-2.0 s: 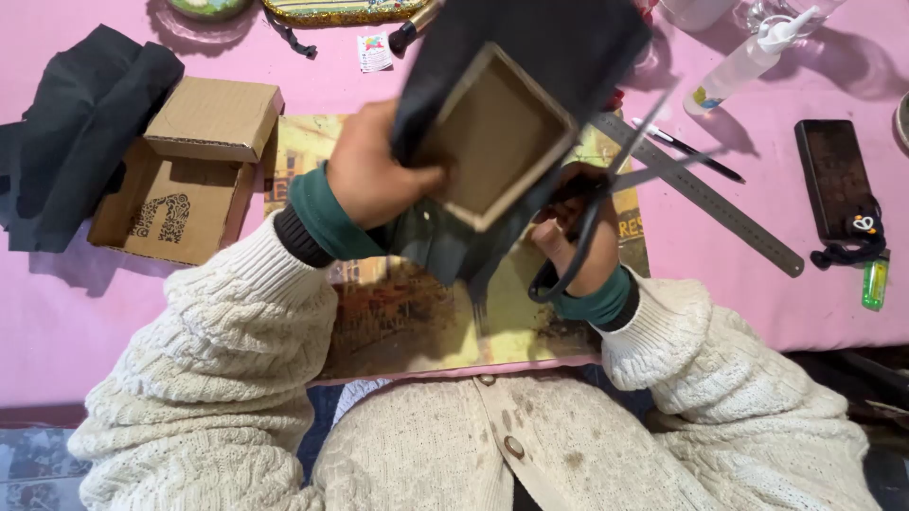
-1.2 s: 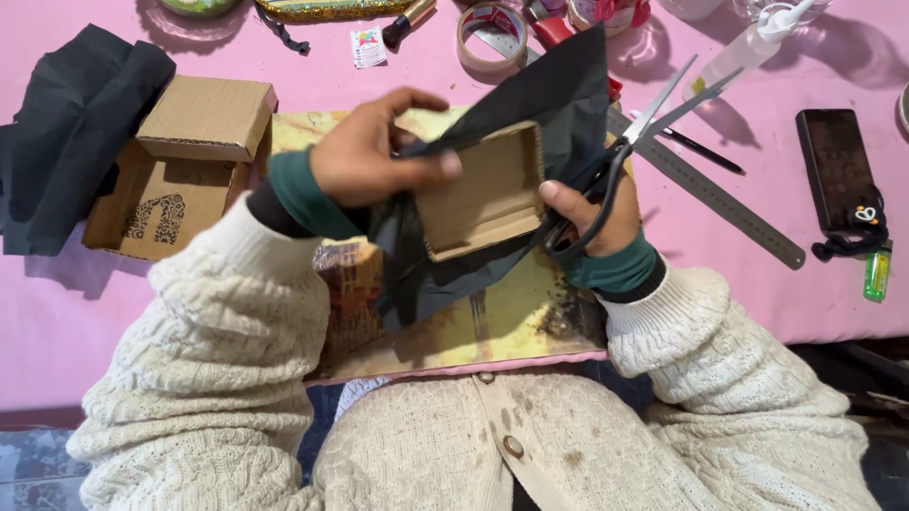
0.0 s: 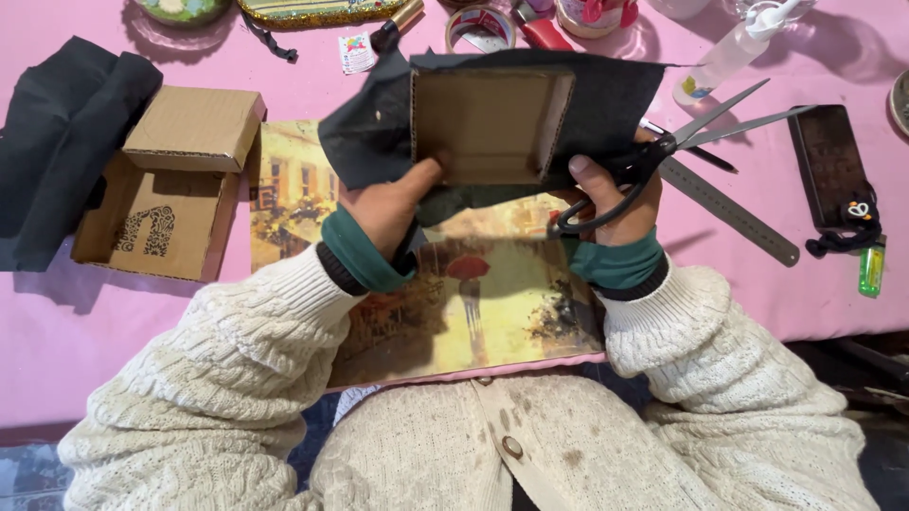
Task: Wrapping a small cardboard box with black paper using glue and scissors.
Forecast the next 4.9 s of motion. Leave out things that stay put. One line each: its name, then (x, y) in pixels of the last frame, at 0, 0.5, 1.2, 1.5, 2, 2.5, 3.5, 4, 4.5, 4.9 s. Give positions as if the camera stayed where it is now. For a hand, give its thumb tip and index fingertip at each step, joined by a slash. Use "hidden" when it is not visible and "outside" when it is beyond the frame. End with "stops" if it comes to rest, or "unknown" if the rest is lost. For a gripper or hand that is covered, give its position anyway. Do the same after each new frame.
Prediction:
small cardboard box with black paper attached: (489, 128) (480, 143) (403, 70) (386, 69) (454, 137) (395, 82) (406, 111) (385, 77) stops
black-handled scissors: (660, 149) (648, 142) (634, 149) (552, 194) (611, 171) (556, 192) (512, 238) (511, 231) stops
left hand: (446, 142)/(419, 143) (455, 176)/(432, 141) (379, 106)/(325, 58) (359, 80)/(300, 26) (421, 141)/(388, 98) (360, 89)/(299, 59) (370, 123)/(300, 80) (370, 112)/(319, 70) stops
right hand: (572, 156)/(616, 131) (553, 173)/(600, 141) (579, 173)/(582, 155) (553, 236)/(511, 223) (522, 195)/(532, 193) (546, 231)/(519, 205) (498, 283)/(484, 251) (494, 278)/(486, 248) (502, 281)/(487, 247) (492, 273)/(493, 253)

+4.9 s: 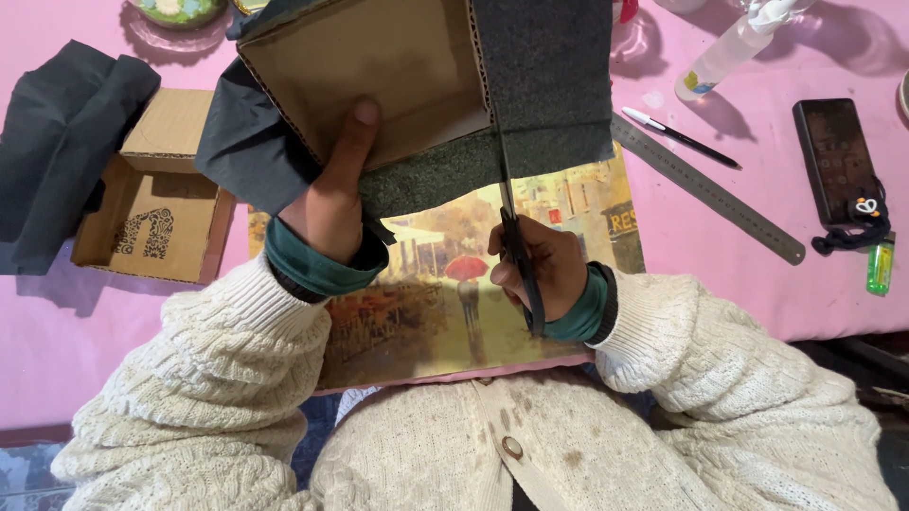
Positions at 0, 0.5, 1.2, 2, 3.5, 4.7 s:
small cardboard box with black paper attached: (375, 78) (386, 83) (399, 89) (364, 66) (516, 150) (382, 51)
black-handled scissors: (511, 223) (513, 219) (516, 216) (580, 182) (639, 138) (554, 183)
left hand: (364, 110)/(309, 72) (401, 110)/(350, 71) (409, 106)/(364, 73) (341, 78)/(266, 12) (496, 221)/(485, 172) (353, 89)/(328, 58)
right hand: (490, 272)/(492, 251) (491, 261)/(495, 249) (492, 257)/(500, 249) (570, 199)/(534, 175) (538, 178)/(583, 122) (571, 210)/(541, 176)

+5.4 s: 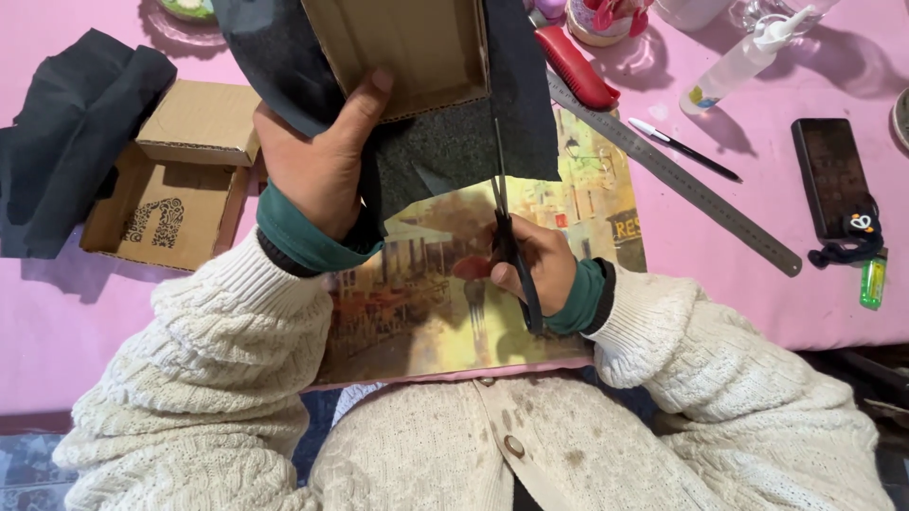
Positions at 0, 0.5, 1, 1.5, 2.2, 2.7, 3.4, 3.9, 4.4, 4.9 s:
small cardboard box with black paper attached: (402, 51) (412, 57) (411, 58) (419, 62) (425, 65) (433, 68) (435, 72) (444, 74) (439, 74) (447, 76)
black-handled scissors: (504, 224) (509, 216) (509, 210) (513, 208) (517, 208) (521, 208) (525, 209) stops
left hand: (377, 86)/(347, 52) (386, 93)/(330, 64) (386, 98)/(323, 68) (394, 104)/(361, 68) (403, 108)/(389, 81) (408, 116)/(392, 87) (415, 119)/(398, 92) (448, 122)/(409, 95) (441, 121)/(403, 95) (449, 124)/(411, 100)
right hand: (492, 274)/(482, 239) (493, 261)/(489, 244) (493, 257)/(493, 248) (493, 257)/(495, 252) (495, 256)/(498, 252) (501, 255)/(498, 250) (508, 254)/(490, 235) (501, 251)/(503, 259) (501, 251)/(501, 250) (498, 251)/(494, 247)

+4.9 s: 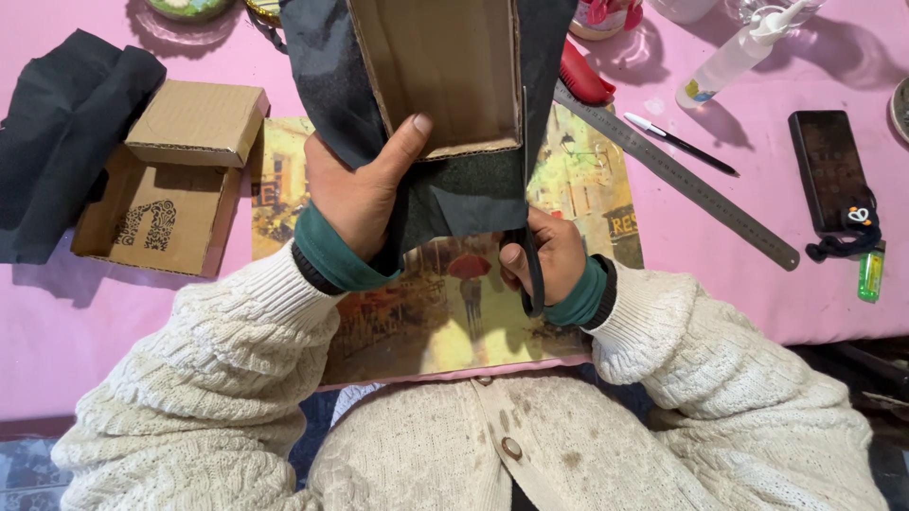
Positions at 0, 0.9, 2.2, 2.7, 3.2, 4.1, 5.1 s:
small cardboard box with black paper attached: (442, 75) (443, 77) (460, 205) (448, 190) (451, 188) stops
black-handled scissors: (527, 207) (527, 205) (608, 180) (595, 172) stops
left hand: (444, 124)/(406, 100) (451, 108)/(412, 109) (427, 184)/(395, 131) (447, 259)/(446, 234) (445, 230)/(447, 207) (474, 248)/(441, 244) (477, 250)/(452, 238)
right hand: (495, 250)/(491, 246) (500, 247)/(498, 242) (615, 220)/(644, 189) (500, 225)/(477, 195) (498, 197)/(494, 182) (476, 227)/(482, 222) (469, 239)/(472, 220)

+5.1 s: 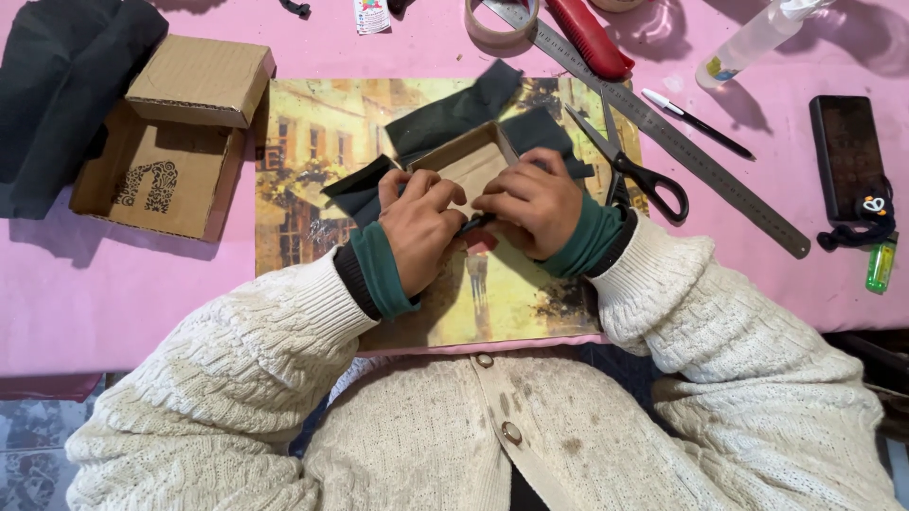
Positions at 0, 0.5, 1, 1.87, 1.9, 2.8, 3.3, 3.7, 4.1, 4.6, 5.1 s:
small cardboard box with black paper attached: (463, 168) (483, 145) (485, 141) (482, 154) (482, 154) (487, 141) (471, 158) (468, 157) (459, 156) stops
left hand: (482, 236)/(457, 223) (471, 214)/(450, 140) (438, 185)/(444, 164) (437, 172)/(439, 162) (437, 171)/(439, 161) (459, 207)/(452, 179) (419, 159)/(411, 154) (429, 173)/(419, 164) (416, 160)/(406, 163) (416, 162)/(399, 169) (415, 163)/(398, 171)
right hand: (474, 225)/(478, 204) (505, 190)/(504, 185) (511, 184)/(508, 179) (515, 192)/(509, 188) (516, 192)/(509, 189) (518, 183)/(507, 179) (492, 212)/(485, 195) (438, 227)/(439, 207) (453, 229)/(445, 215) (464, 246)/(466, 239) (488, 294)/(472, 234)

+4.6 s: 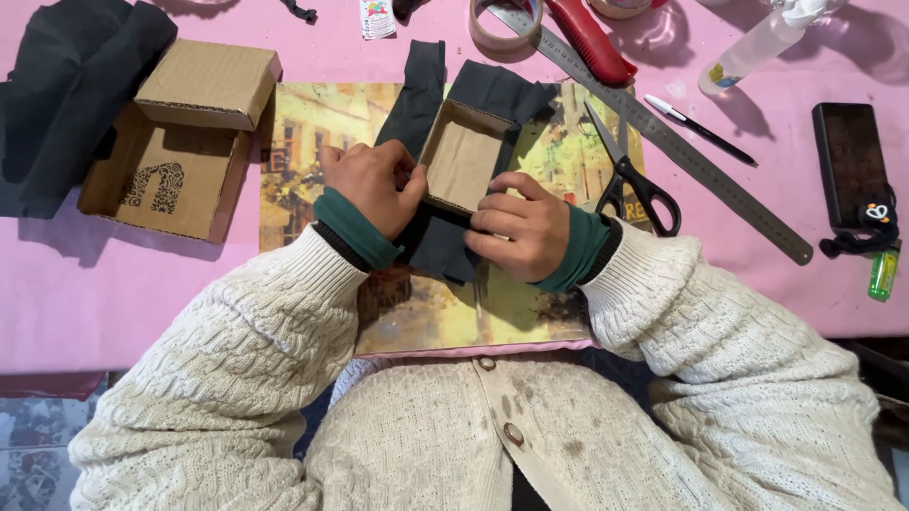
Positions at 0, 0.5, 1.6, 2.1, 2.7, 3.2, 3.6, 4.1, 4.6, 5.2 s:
small cardboard box with black paper attached: (467, 160) (468, 164) (483, 125) (480, 136) (488, 155) (480, 148) (483, 152) (481, 152) stops
clear plastic glue bottle: (753, 47) (753, 47) (753, 47) (753, 47) (765, 47) (774, 35) (773, 61) (681, 124) (656, 156) (657, 162)
left hand: (422, 164)/(405, 171) (421, 165)/(404, 172) (426, 161)/(432, 134) (437, 176)/(434, 159) (431, 178)/(435, 192) (422, 172)/(421, 202) (428, 181)/(459, 182) (427, 187)/(460, 189) (427, 186)/(462, 193) (424, 186)/(454, 196)
right hand: (470, 244)/(472, 238) (493, 292)/(477, 234) (541, 158)/(523, 154) (533, 159)/(530, 141) (727, 43)/(784, 26) (784, 62)/outside (857, 52)/(819, 13) (637, 193)/(658, 77) (610, 223)/(671, 115) (618, 209)/(669, 117)

